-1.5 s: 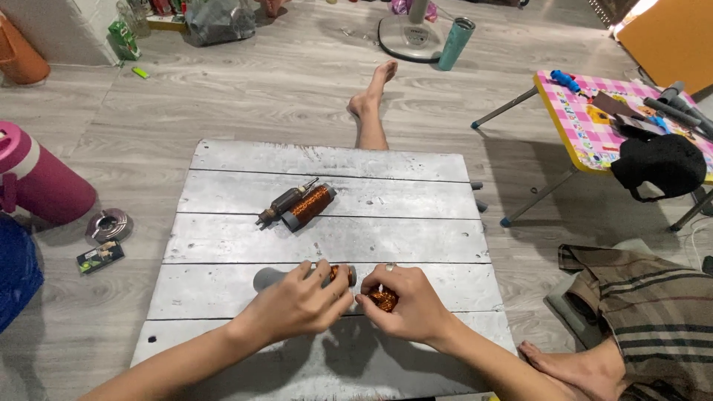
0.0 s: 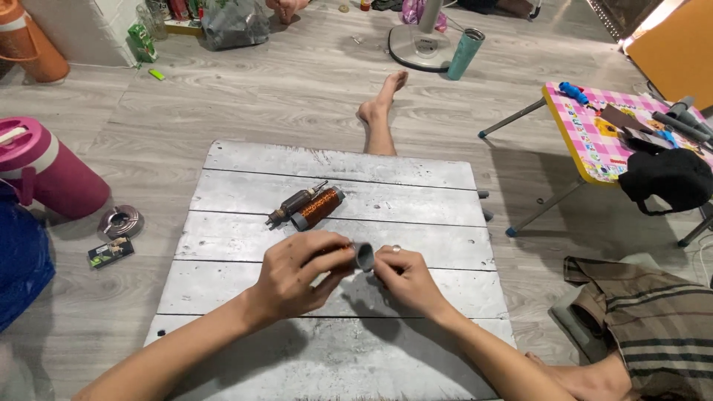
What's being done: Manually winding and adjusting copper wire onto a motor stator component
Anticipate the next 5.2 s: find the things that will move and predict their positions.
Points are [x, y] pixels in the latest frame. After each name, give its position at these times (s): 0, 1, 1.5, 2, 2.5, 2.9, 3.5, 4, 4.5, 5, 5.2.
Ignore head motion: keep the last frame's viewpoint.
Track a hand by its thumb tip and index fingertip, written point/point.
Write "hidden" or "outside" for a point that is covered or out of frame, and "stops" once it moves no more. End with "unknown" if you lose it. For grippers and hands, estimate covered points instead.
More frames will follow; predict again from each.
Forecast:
gray plastic elbow pipe with copper winding: [348, 257] [318, 222] [352, 295] [353, 270] [349, 259] [342, 259] [350, 338] [341, 301] [345, 267] [341, 254] [351, 290]
left hand: [352, 264]/[359, 251] [329, 239]/[327, 204] [352, 313]/[367, 283] [355, 277]/[363, 263] [348, 272]/[356, 256] [348, 276]/[350, 251] [342, 347]/[361, 334] [339, 305]/[349, 300] [348, 280]/[348, 261] [351, 269]/[348, 238] [355, 304]/[363, 283]
right hand: [368, 260]/[360, 274] [361, 307]/[355, 310] [378, 252]/[376, 257] [379, 277]/[380, 278] [368, 295]/[361, 275] [364, 305]/[352, 308] [367, 312]/[379, 314] [374, 302]/[375, 306] [363, 303]/[364, 277] [360, 290]/[353, 301] [367, 290]/[365, 301]

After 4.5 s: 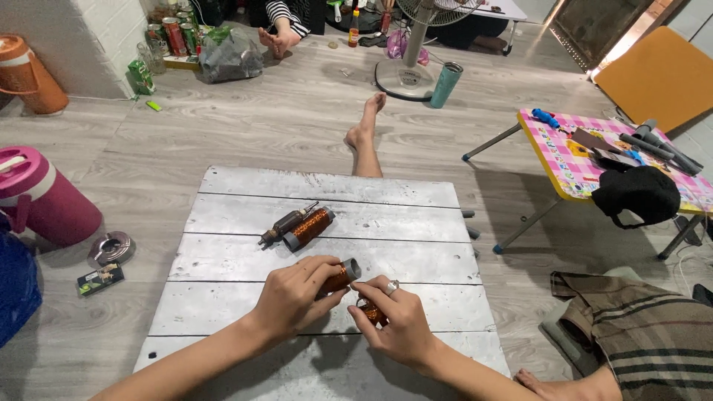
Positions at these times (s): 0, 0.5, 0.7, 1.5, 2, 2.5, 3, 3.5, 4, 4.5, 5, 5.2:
gray plastic elbow pipe with copper winding: [335, 277] [331, 263] [341, 296] [347, 320] [349, 317] [346, 316] [347, 318] [345, 305] [338, 291] [337, 288] [338, 315] [334, 324]
small bundle of copper wire: [372, 311] [371, 306] [381, 299] [388, 294] [386, 293] [388, 284] [384, 293] [381, 302] [378, 310] [384, 309] [386, 298] [383, 312]
left hand: [339, 290]/[338, 271] [341, 278]/[338, 249] [345, 309]/[352, 289] [344, 331]/[349, 313] [343, 329]/[350, 310] [345, 327]/[355, 306] [341, 327]/[351, 312] [342, 317]/[345, 299] [346, 303]/[343, 284] [352, 303]/[347, 276] [348, 339]/[344, 310] [340, 351]/[336, 318]
right hand: [353, 310]/[353, 285] [350, 299]/[344, 310] [357, 299]/[355, 310] [367, 300]/[379, 302] [370, 297]/[375, 297] [371, 294]/[377, 296] [371, 304]/[368, 308] [372, 296]/[370, 297] [357, 312]/[354, 311] [357, 307]/[357, 307] [361, 306]/[359, 303] [382, 345]/[376, 334]

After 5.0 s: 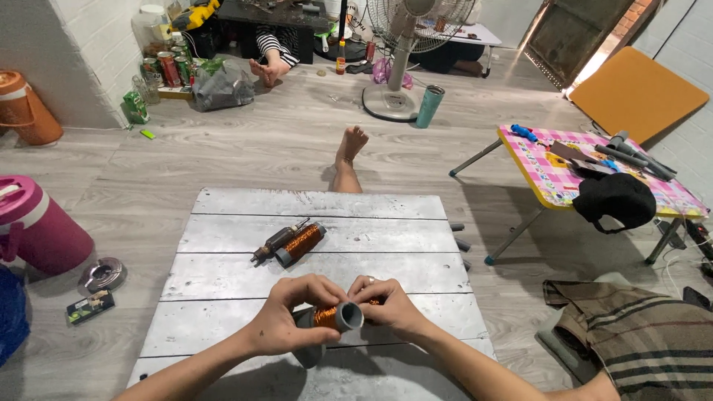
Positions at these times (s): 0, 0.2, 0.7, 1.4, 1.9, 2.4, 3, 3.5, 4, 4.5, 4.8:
gray plastic elbow pipe with copper winding: [328, 317] [323, 326] [335, 338] [337, 313] [332, 296] [330, 290] [318, 270] stops
small bundle of copper wire: [375, 303] [372, 316] [385, 307] [382, 308] [373, 310] [367, 307] [356, 317] [359, 303] [360, 303] [356, 309] [354, 309]
left hand: [337, 340]/[333, 313] [330, 351]/[325, 320] [335, 347]/[335, 344] [340, 318]/[348, 310] [343, 306]/[345, 274] [338, 300]/[342, 271] [326, 277]/[322, 260] [326, 273]/[322, 255] [325, 274]/[323, 256] [323, 272]/[321, 254] [328, 281]/[320, 258]
right hand: [352, 312]/[350, 309] [372, 348]/[367, 338] [360, 317]/[360, 319] [357, 307]/[356, 311] [354, 306]/[353, 296] [346, 304]/[349, 298] [337, 313]/[329, 302] [341, 303]/[333, 288] [342, 304]/[332, 288] [339, 308]/[323, 294] [341, 310]/[319, 295]

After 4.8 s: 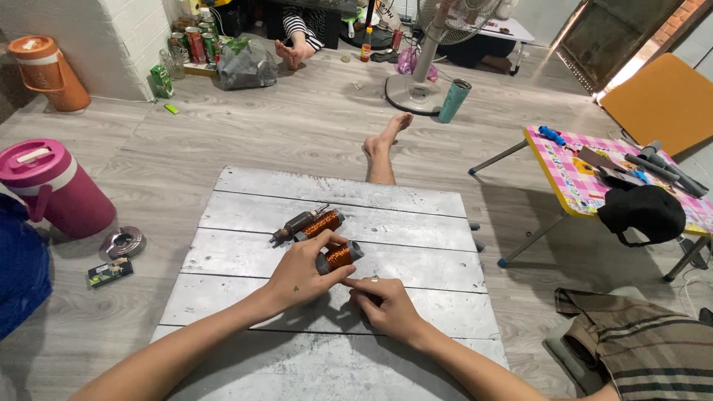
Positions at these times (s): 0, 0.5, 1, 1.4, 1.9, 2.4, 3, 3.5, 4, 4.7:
gray plastic elbow pipe with copper winding: [339, 257] [348, 285] [351, 293] [350, 284] [340, 265] [346, 312] [336, 311] [343, 287] [346, 300] [342, 354]
left hand: [350, 269]/[344, 246] [350, 300]/[358, 277] [352, 306]/[352, 271] [350, 298]/[360, 260] [347, 276]/[347, 253] [343, 328]/[352, 290] [343, 304]/[345, 299] [352, 301]/[339, 278] [357, 317]/[349, 292] [337, 370]/[341, 347]
right hand: [360, 299]/[340, 282] [372, 285]/[360, 281] [374, 276]/[375, 277] [367, 300]/[366, 298] [354, 305]/[353, 302] [363, 311]/[358, 305] [370, 310]/[371, 311] [363, 312]/[360, 310] [369, 322]/[362, 324] [368, 338]/[379, 340]

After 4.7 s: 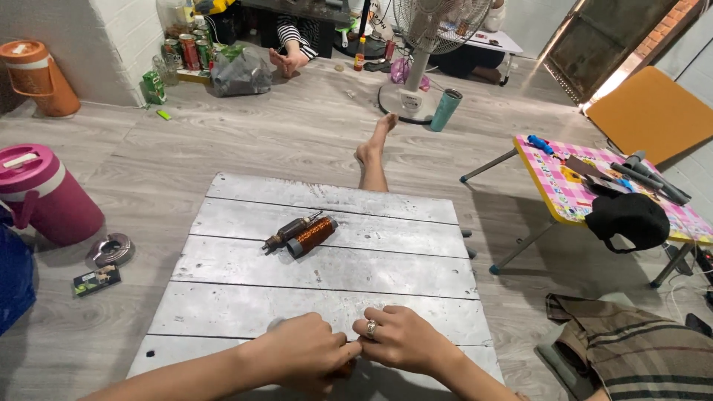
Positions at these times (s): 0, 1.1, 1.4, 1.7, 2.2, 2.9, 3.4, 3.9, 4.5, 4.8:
gray plastic elbow pipe with copper winding: [338, 362] [337, 293] [333, 286] [323, 277] [342, 302] [339, 306] [330, 282] [331, 288] [335, 335] [327, 314]
small bundle of copper wire: hidden [375, 325] [372, 325] [366, 335] [379, 301] [386, 298] [375, 311] [374, 312] [371, 303] [379, 309]
left hand: [332, 378]/[336, 355] [340, 303]/[335, 290] [339, 302]/[332, 268] [325, 294]/[325, 259] [347, 321]/[348, 296] [331, 316]/[350, 297] [330, 291]/[335, 276] [336, 303]/[337, 277] [329, 351]/[343, 327] [333, 314]/[331, 304]
right hand: [363, 345]/[374, 347] [353, 325]/[346, 311] [349, 324]/[345, 302] [343, 327]/[332, 319] [358, 297]/[354, 301] [366, 293]/[363, 298] [350, 310]/[343, 306] [352, 311]/[350, 310] stops

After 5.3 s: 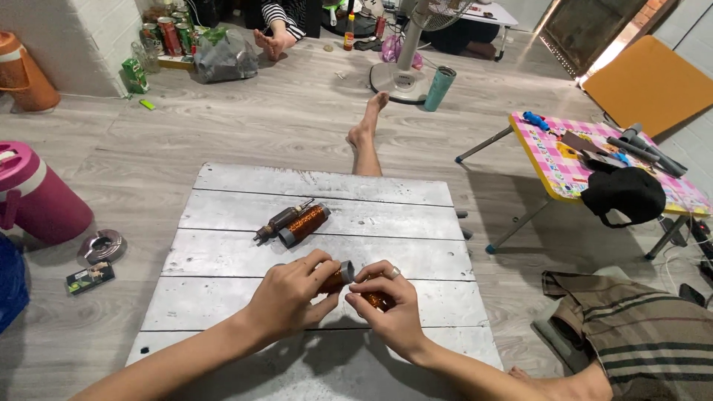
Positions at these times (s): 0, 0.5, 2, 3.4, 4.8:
gray plastic elbow pipe with copper winding: [332, 278] [329, 274] [345, 323] [337, 316] [335, 293]
left hand: [335, 292]/[336, 270] [339, 288]/[335, 260] [346, 353]/[356, 320] [336, 338]/[343, 310] [343, 309]/[349, 277]
right hand: [351, 300]/[351, 297] [348, 300]/[347, 305] [365, 332]/[353, 323] [355, 328]/[351, 322] [355, 314]/[348, 299]

